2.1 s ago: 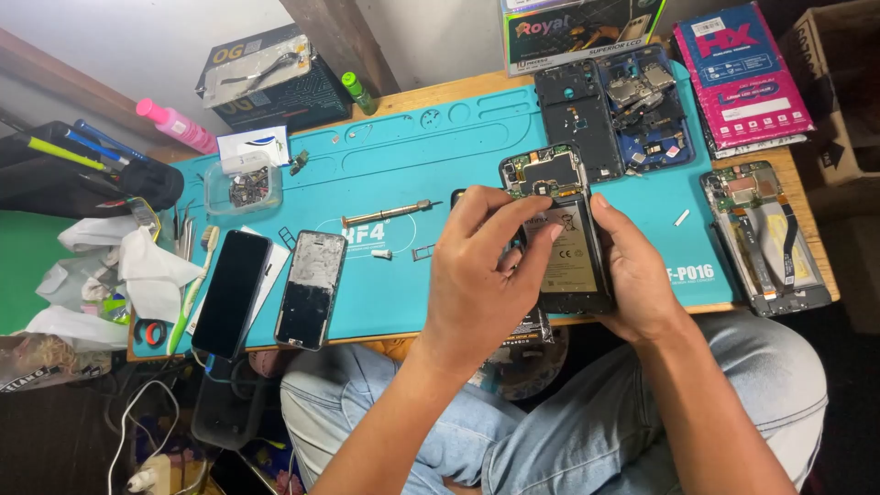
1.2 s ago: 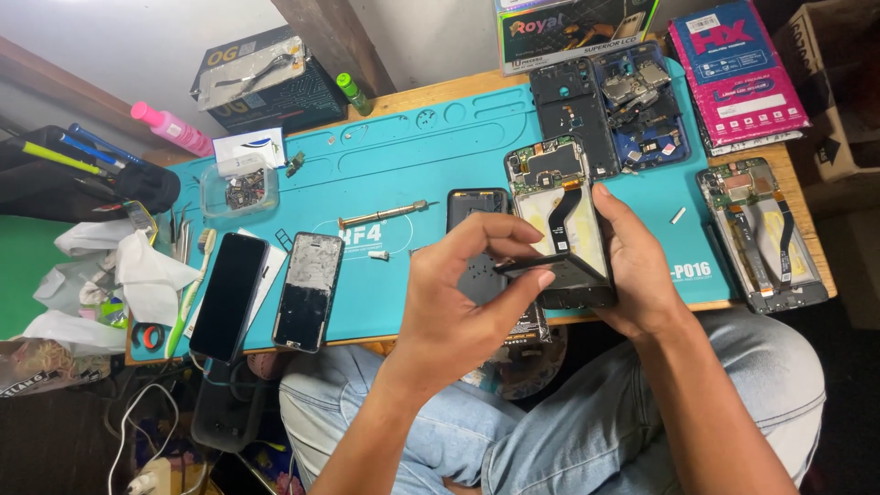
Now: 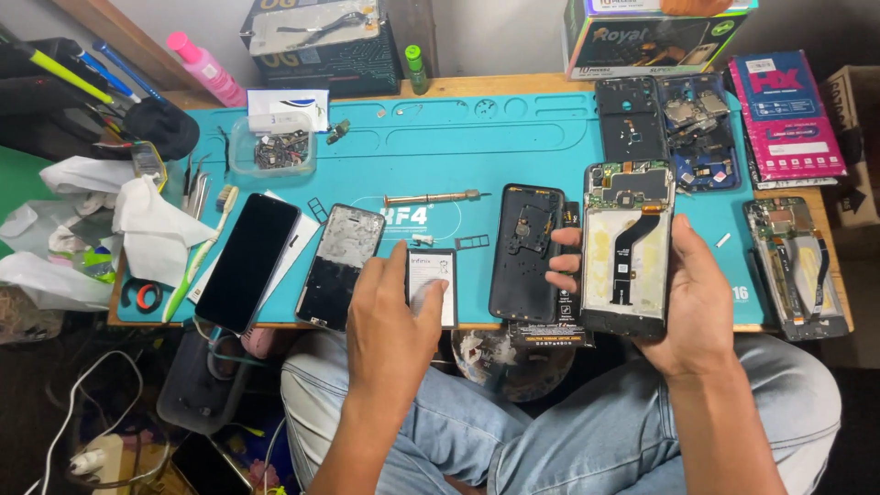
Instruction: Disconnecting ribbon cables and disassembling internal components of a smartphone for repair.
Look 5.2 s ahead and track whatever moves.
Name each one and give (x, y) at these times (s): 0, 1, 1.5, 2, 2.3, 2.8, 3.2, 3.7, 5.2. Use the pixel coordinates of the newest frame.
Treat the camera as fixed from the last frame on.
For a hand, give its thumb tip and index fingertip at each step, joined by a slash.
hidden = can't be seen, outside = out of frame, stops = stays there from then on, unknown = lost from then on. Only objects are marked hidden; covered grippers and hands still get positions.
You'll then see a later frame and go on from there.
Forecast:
opened smartphone with orange ribbon cable: (626, 250) (563, 306) (591, 288) (599, 299) (600, 288) (597, 283) (591, 282) (584, 287) (635, 303)
left hand: (439, 282)/(401, 239) outside (439, 409)/(463, 380) (556, 325)/(561, 317) (600, 292)/(603, 287) (611, 283)/(606, 272) (603, 284)/(590, 271) (593, 309)/(578, 309) (612, 455)/(616, 432)
right hand: (678, 215)/(588, 212) (617, 275)/(528, 253) (642, 263)/(555, 237) (653, 291)/(567, 254) (649, 298)/(597, 261) (627, 295)/(556, 244) (629, 294)/(579, 257) (641, 280)/(587, 257) (698, 281)/(576, 264)

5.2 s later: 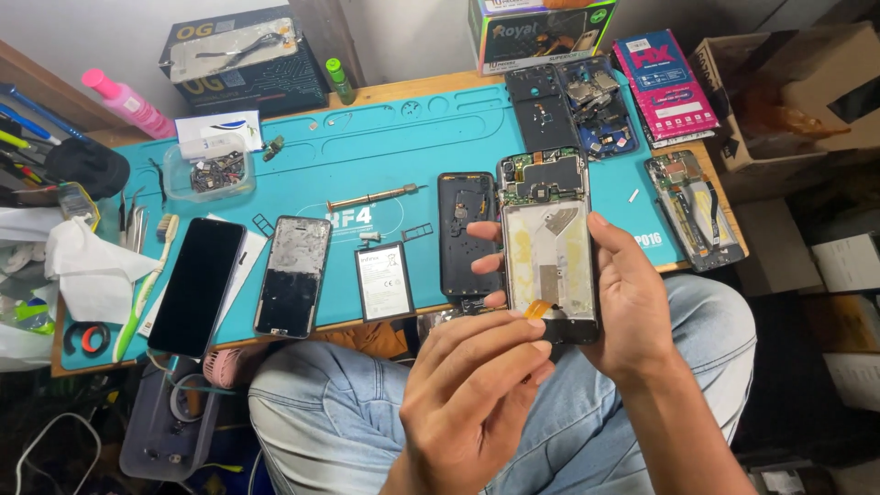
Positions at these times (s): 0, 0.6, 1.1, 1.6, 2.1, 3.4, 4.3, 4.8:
opened smartphone with orange ribbon cable: (549, 245) (492, 225) (536, 214) (566, 162) (598, 171) (532, 209) (520, 196) (546, 182)
left hand: (539, 364)/(540, 346) (481, 310)/(467, 276) unknown
right hand: (592, 214)/(498, 222) (522, 229)/(508, 196) (568, 190)/(484, 190) (607, 143)/(519, 137) (640, 155)/(552, 141) (575, 202)/(526, 175) (568, 202)/(522, 173) (570, 207)/(529, 156)

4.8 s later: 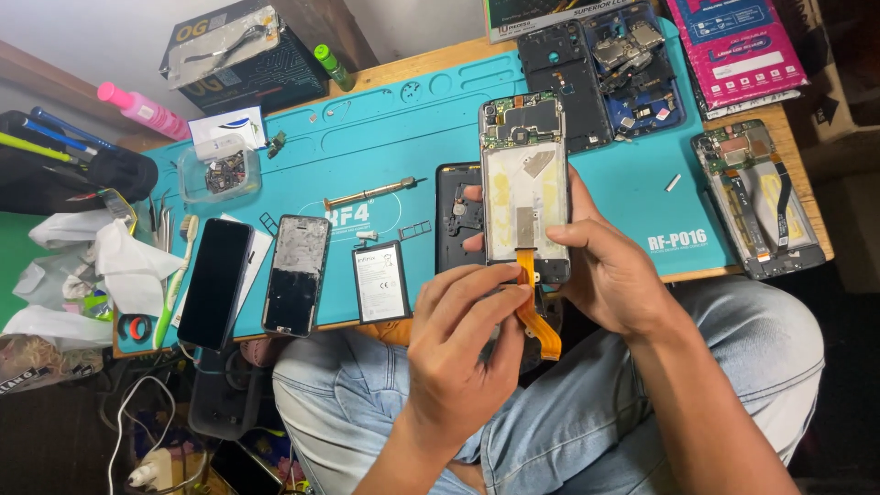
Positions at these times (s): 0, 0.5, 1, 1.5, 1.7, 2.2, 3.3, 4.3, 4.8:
opened smartphone with orange ribbon cable: (525, 191) (535, 185) (564, 165) (584, 152) (590, 147) (593, 140) (480, 227) (396, 232) (364, 240)
left hand: (507, 296)/(523, 292) (515, 286)/(534, 284) (528, 270)/(541, 266) (529, 262)/(544, 254) (533, 261)/(545, 253) (530, 262)/(546, 255) (297, 348)/(297, 353) (153, 222)/(160, 214) (173, 212)/(170, 232)
right hand: (547, 227)/(513, 156) (542, 237)/(519, 152) (559, 229)/(552, 139) (563, 213)/(581, 125) (565, 215)/(583, 126) (563, 217)/(592, 115) (465, 274)/(476, 187) (392, 290)/(393, 201) (358, 302)/(364, 211)

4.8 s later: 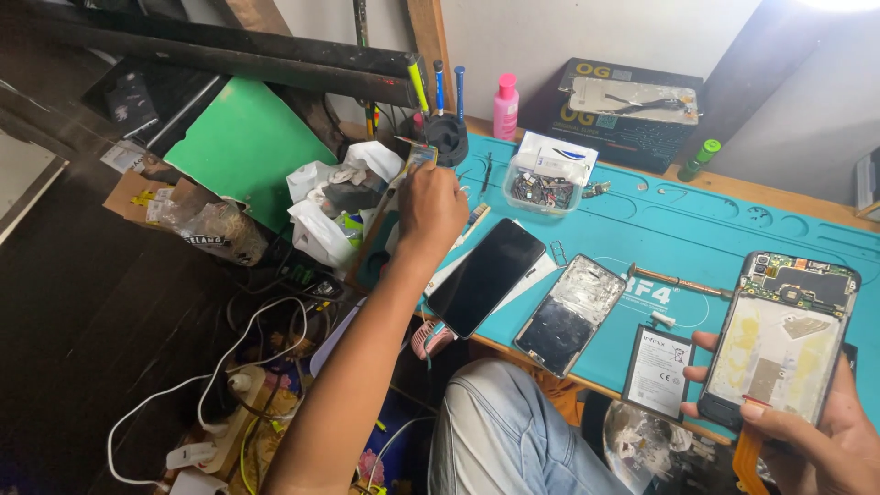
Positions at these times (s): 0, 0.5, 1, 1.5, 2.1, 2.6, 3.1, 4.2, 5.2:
opened smartphone with orange ribbon cable: (781, 349) (797, 362) (838, 393) (873, 416) (832, 396) (811, 379) (848, 398) (872, 412) outside
curved silver tweezers: hidden hidden (725, 414) (773, 447) (466, 215) hidden hidden (461, 223) (461, 223)
straight silver tweezers: hidden hidden (507, 227) (507, 227) hidden hidden (440, 211) (773, 460) (790, 461)
left hand: (459, 192)/(453, 208) (490, 152)/(486, 151) (776, 435)/(785, 420) (796, 462)/(805, 455) (471, 219)/(478, 207) (445, 220)/(454, 214) (458, 211)/(458, 212) (793, 471)/(790, 462) (795, 467)/(793, 464)
right hand: (742, 403)/(776, 319) (764, 421)/(783, 329) (823, 469)/(821, 352) (871, 476)/(819, 376) (825, 444)/(810, 362) (801, 430)/(796, 345) (844, 455)/(840, 358) (840, 474)/(841, 385) (846, 475)/(855, 384)

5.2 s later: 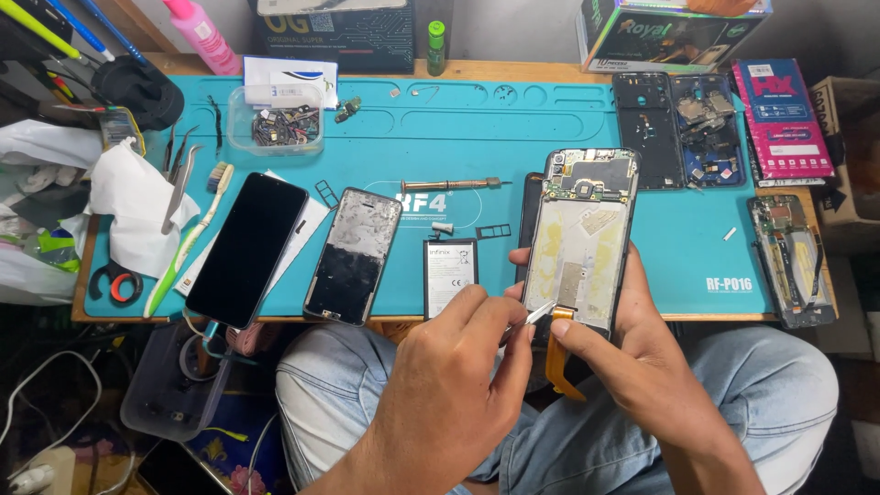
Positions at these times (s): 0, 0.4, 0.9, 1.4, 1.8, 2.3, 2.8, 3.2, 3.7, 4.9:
opened smartphone with orange ribbon cable: (579, 247) (585, 242) (575, 259) (607, 240) (590, 241) (593, 238) (596, 236) (573, 242) (579, 259) (573, 225)
straight silver tweezers: (527, 320) (522, 321) (514, 310) (272, 215) (178, 180) (182, 197) (186, 213) (189, 225) stops
black tweezers with curved silver tips: (180, 151) (180, 151) (180, 151) (172, 148) (168, 146) (163, 144) (145, 143) (303, 241) (507, 351) (513, 310)
left hand: (524, 326)/(522, 324) (520, 329)/(517, 329) (514, 320)/(516, 311) (279, 220)/(291, 202) (181, 190)/(187, 171) (184, 148)/(176, 139) (177, 129)/(169, 132) (345, 235)/(345, 193) (514, 346)/(515, 329) (522, 307)/(518, 300)
right hand: (557, 316)/(565, 228) (547, 318)/(573, 238) (543, 337)/(562, 242) (595, 300)/(595, 214) (584, 281)/(574, 213) unknown

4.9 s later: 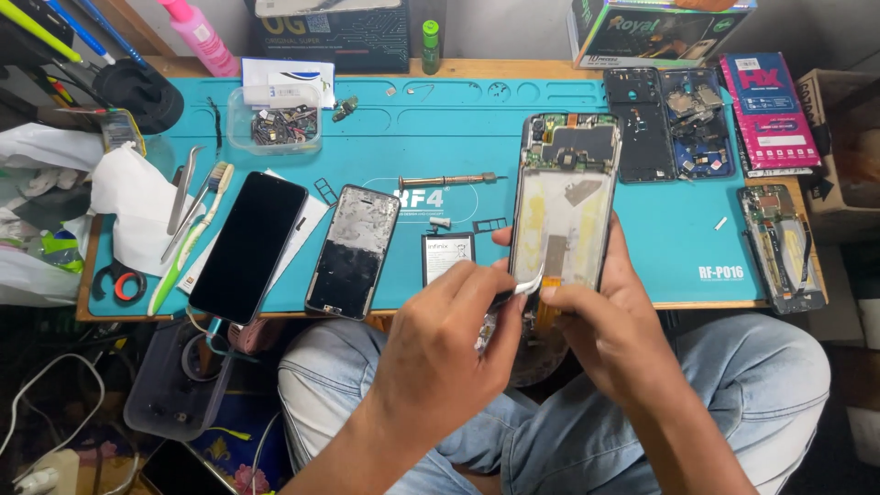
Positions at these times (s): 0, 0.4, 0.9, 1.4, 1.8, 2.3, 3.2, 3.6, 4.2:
opened smartphone with orange ribbon cable: (564, 216) (609, 155) (635, 148) (639, 148) (637, 152) (638, 161) (672, 164) (680, 164) (641, 169)
black tweezers with curved silver tips: (506, 294) (562, 222) (599, 184) (605, 184) (600, 189) (610, 191) (604, 185) (604, 191) (627, 199)
left hand: (516, 296)/(512, 288) (558, 237)/(555, 225) (582, 214)/(578, 211) (578, 219)/(576, 211) (575, 223)/(574, 216) (583, 222)/(576, 226) (626, 225)/(581, 197) (624, 225)/(577, 204) (593, 227)/(587, 232)
right hand: (545, 289)/(552, 204) (584, 227)/(597, 142) (603, 216)/(635, 121) (599, 212)/(638, 127) (595, 217)/(638, 129) (597, 232)/(611, 158) (622, 243)/(617, 154) (640, 239)/(621, 153) (623, 231)/(603, 162)

